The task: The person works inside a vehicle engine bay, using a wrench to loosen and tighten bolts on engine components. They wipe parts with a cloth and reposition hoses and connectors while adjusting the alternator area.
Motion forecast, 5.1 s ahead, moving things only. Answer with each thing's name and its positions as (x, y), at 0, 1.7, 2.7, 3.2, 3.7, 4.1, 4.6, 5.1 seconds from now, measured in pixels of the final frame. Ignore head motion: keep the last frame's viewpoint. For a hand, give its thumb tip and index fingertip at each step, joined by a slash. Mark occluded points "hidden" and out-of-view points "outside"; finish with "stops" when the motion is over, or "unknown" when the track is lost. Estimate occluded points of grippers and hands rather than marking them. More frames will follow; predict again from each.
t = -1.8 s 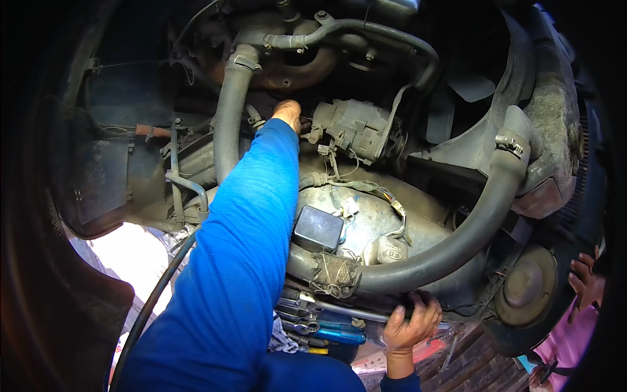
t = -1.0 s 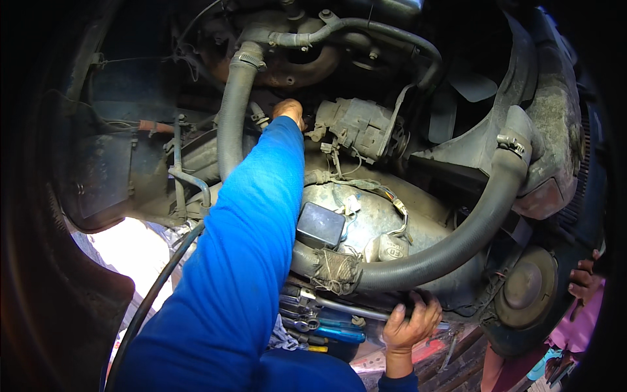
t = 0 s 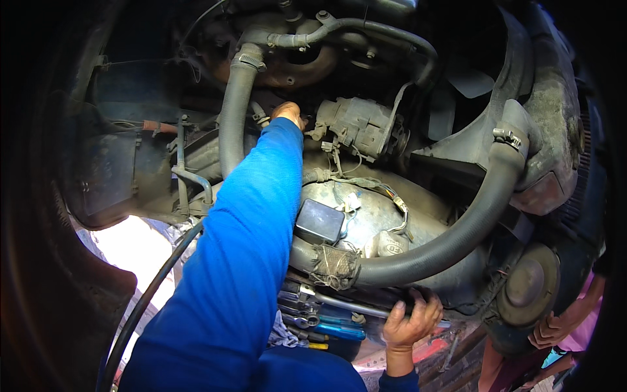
small dark metal socket: hidden hidden hidden hidden hidden (289, 95) (256, 89) hidden
left hand: (306, 124)/(293, 121) (309, 132)/(292, 118) (301, 124)/(294, 120) (296, 120)/(294, 115) (291, 119)/(291, 115) (302, 107)/(297, 106) (273, 104)/(275, 97) (253, 80)/(237, 70)
right hand: (397, 301)/(413, 291) (398, 303)/(413, 293) (397, 303)/(412, 293) (396, 300)/(411, 291) (397, 297)/(411, 289) (398, 294)/(415, 284) (337, 160)/(335, 135) (298, 110)/(300, 107)

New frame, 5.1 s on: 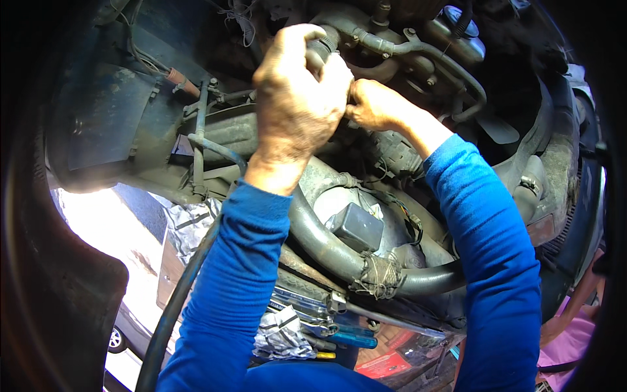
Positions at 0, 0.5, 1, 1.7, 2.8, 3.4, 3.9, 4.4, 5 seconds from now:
left hand: (336, 64)/(319, 47) (322, 75)/(285, 51) (327, 75)/(328, 37) (320, 73)/(283, 49) (325, 76)/(285, 50) (325, 78)/(288, 53) stops
right hand: (340, 110)/(339, 107) (322, 121)/(317, 113) (333, 119)/(328, 116) (349, 121)/(340, 113) (353, 128)/(354, 130) (308, 111)/(306, 113) (296, 110)/(295, 108) (348, 115)/(348, 116) (349, 124)/(350, 127)

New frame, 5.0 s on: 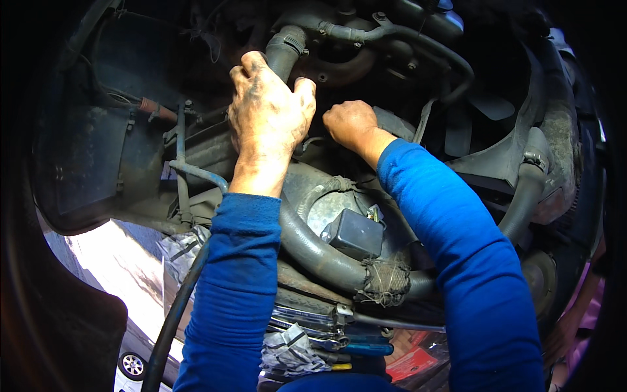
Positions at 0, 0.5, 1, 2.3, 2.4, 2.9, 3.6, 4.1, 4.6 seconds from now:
left hand: (300, 82)/(255, 66) (300, 81)/(256, 66) (301, 81)/(255, 63) (300, 84)/(257, 64) (300, 84)/(257, 64) (298, 85)/(257, 64) (291, 77)/(255, 61) (294, 76)/(268, 61) (308, 105)/(319, 114)
right hand: (335, 125)/(337, 127) (332, 124)/(331, 126) (328, 127)/(328, 129) (281, 108)/(282, 109) (276, 103)/(276, 104) (286, 102)/(287, 100) (443, 172)/(446, 171) (385, 355)/(391, 358) (433, 292)/(444, 277)

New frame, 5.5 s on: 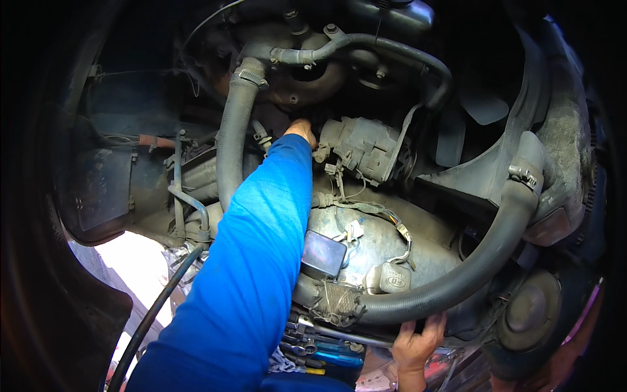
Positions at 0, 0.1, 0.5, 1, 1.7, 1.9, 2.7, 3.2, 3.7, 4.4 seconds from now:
left hand: (312, 134)/(306, 140) (314, 136)/(309, 141) (320, 141)/(313, 143) (317, 141)/(309, 140) (318, 148)/(308, 142) (316, 145)/(307, 141) (317, 146)/(308, 143) (317, 148)/(309, 145) (316, 151)/(308, 147) (317, 123)/(309, 115)
right hand: (405, 314)/(430, 299) (406, 314)/(431, 298) (404, 315)/(422, 303) (395, 315)/(416, 298) (400, 313)/(418, 299) (401, 312)/(419, 299) (402, 316)/(418, 302) (403, 315)/(419, 302) (401, 317)/(418, 302) (412, 306)/(425, 296)

